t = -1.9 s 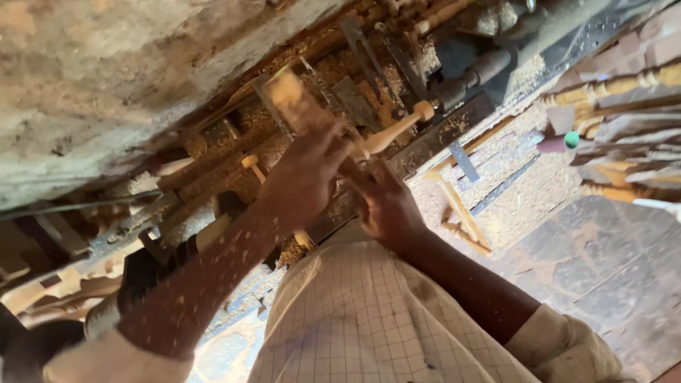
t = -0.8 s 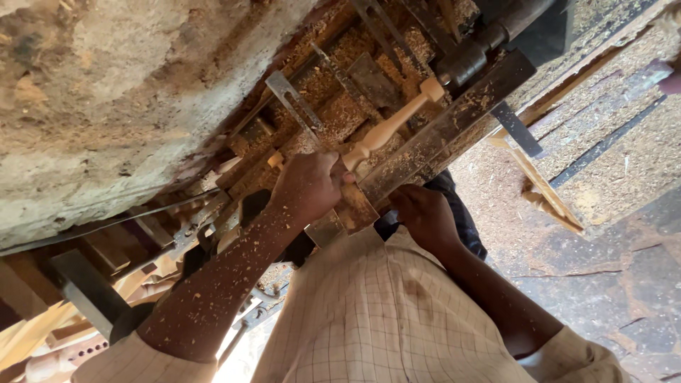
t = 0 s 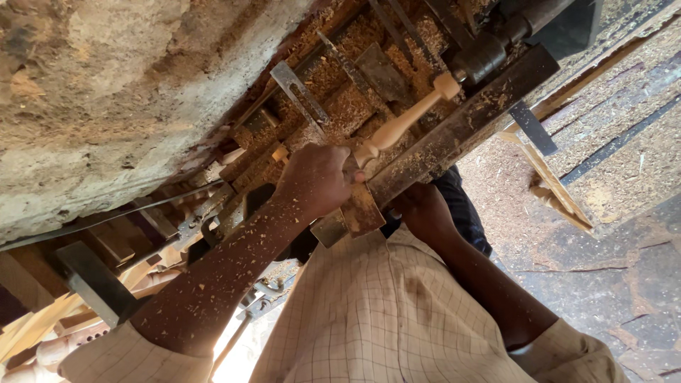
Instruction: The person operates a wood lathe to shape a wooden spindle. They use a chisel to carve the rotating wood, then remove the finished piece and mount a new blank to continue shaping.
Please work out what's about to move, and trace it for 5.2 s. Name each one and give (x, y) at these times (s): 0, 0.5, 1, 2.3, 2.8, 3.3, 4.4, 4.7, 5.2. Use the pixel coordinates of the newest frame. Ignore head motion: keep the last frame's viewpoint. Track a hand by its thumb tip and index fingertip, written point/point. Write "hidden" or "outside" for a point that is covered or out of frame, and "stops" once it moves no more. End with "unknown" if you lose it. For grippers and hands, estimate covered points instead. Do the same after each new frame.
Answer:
strip of sandpaper: (361, 211) (363, 210) (370, 204) (378, 124) (389, 127) (400, 132) (372, 140) (354, 152) (336, 166)
left hand: (364, 174)/(341, 177) (366, 173)/(342, 178) (371, 166)/(354, 164) (389, 117)/(374, 102) (378, 138)/(379, 130) (400, 125)/(395, 115) (363, 157)/(350, 147) (349, 154)/(342, 149) (341, 158)/(338, 181)
right hand: (396, 196)/(386, 196) (402, 197)/(394, 201) (403, 191)/(394, 196) (401, 145)/(387, 129) (406, 168)/(380, 147) (424, 148)/(398, 129) (400, 141)/(385, 135) (393, 158)/(350, 137) (350, 189)/(353, 178)

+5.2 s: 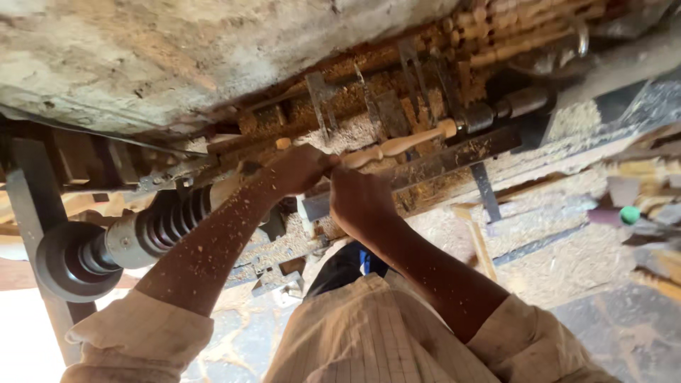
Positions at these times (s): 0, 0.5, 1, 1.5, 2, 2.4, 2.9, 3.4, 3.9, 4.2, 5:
strip of sandpaper: (331, 165) (318, 174) (321, 171) (322, 183) (318, 171) (324, 173) (325, 174) (318, 173) (328, 219) (424, 224) (356, 126)
left hand: (336, 160)/(324, 182) (315, 163)/(308, 183) (324, 161)/(312, 175) (339, 166)/(322, 165) (334, 157)/(324, 158) (336, 161)/(323, 164) (335, 162)/(324, 171) (325, 161)/(316, 175) (361, 144)/(356, 148) (384, 135)/(383, 131) (408, 134)/(405, 138)
right hand: (339, 185)/(343, 179) (324, 208)/(326, 187) (313, 194)/(328, 168) (320, 186)/(312, 178) (308, 181)/(309, 190) (307, 193)/(320, 185) (313, 206)/(322, 203) (318, 209)/(325, 206) (385, 261)/(361, 229) (452, 277)/(446, 251) (444, 222)/(448, 204)

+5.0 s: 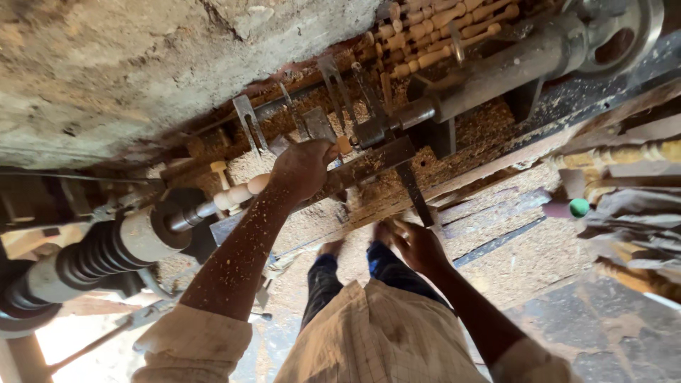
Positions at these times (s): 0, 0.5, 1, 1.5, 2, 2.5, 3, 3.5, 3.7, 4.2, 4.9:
long flat metal chisel: (296, 117) (296, 117) (296, 117) (296, 117) (296, 117) (307, 146) (352, 228) (403, 316) (376, 300) (280, 320) (265, 313)
left hand: (331, 153)/(330, 157) (306, 178)/(316, 163) (325, 298)/(322, 290) (320, 304)/(315, 292) (292, 320)/(287, 302) (262, 317)/(258, 300) (289, 337)/(288, 324) (298, 327)/(296, 311) (296, 291)/(290, 268) (284, 229)/(294, 223) (279, 215)/(284, 210)
right hand: (387, 234)/(392, 215) (390, 212)/(393, 195) (355, 205)/(373, 206) (394, 199)/(401, 178) (402, 195)/(418, 175) (348, 195)/(352, 192) (389, 265)/(392, 254) (435, 357)/(428, 362) (419, 371)/(420, 376) (369, 363)/(375, 320) (359, 365)/(368, 318)

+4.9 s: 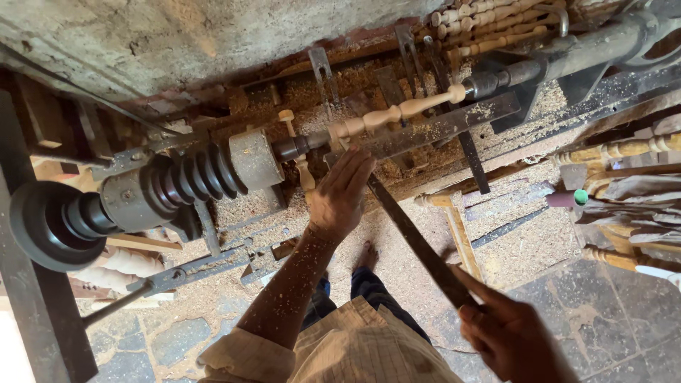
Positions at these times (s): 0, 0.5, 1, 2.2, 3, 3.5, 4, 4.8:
long flat metal chisel: (413, 236) (386, 248) (424, 224) (429, 228) (378, 256) (398, 247) (441, 217) (359, 257)
right hand: (463, 308)/(454, 269) (412, 333)/(421, 294) (487, 290)/(475, 258) (495, 305)/(487, 276) (399, 350)/(418, 309) (446, 345)/(451, 300) (520, 283)/(506, 254) (367, 344)/(393, 307)

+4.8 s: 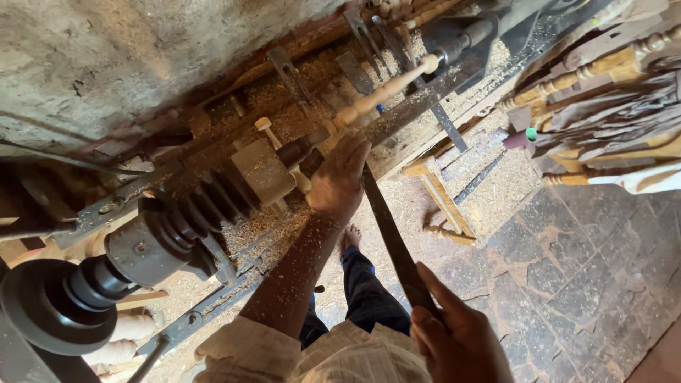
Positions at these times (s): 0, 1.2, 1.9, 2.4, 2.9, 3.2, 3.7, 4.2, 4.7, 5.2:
long flat metal chisel: (390, 234) (389, 233) (434, 189) (427, 197) (392, 234) (377, 237) (373, 238) (382, 233) (424, 205) (438, 190)
right hand: (415, 313)/(422, 274) (404, 310)/(412, 264) (506, 240)/(488, 211) (499, 256)/(484, 229) (411, 311)/(422, 266) (382, 313)/(400, 274) (373, 311)/(395, 270) (388, 309)/(404, 263) (480, 276)/(468, 231) (513, 236)/(490, 209)

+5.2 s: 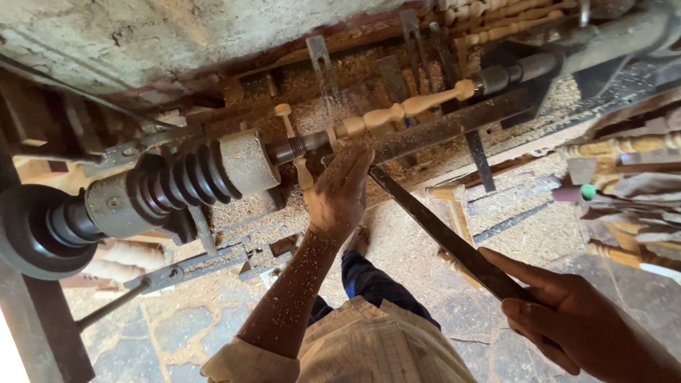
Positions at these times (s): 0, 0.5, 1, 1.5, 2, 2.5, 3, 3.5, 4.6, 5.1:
long flat metal chisel: (438, 229) (419, 239) (418, 244) (419, 244) (381, 259) (355, 261) (374, 260) (419, 247) (408, 248) (371, 259)
left hand: (362, 165)/(368, 151) (350, 169)/(366, 155) (360, 164)/(374, 152) (358, 168)/(371, 148) (378, 161)/(385, 156) (375, 167)/(381, 156) (374, 163)/(382, 157) (361, 164)/(375, 156) (360, 167)/(367, 156) (361, 170)/(377, 157)
right hand: (507, 305)/(496, 266) (476, 336)/(470, 287) (468, 359)/(474, 296) (464, 354)/(464, 290) (363, 360)/(400, 302) (320, 347)/(367, 298) (358, 353)/(394, 300) (460, 358)/(469, 299) (459, 360)/(454, 302) (359, 365)/(393, 307)

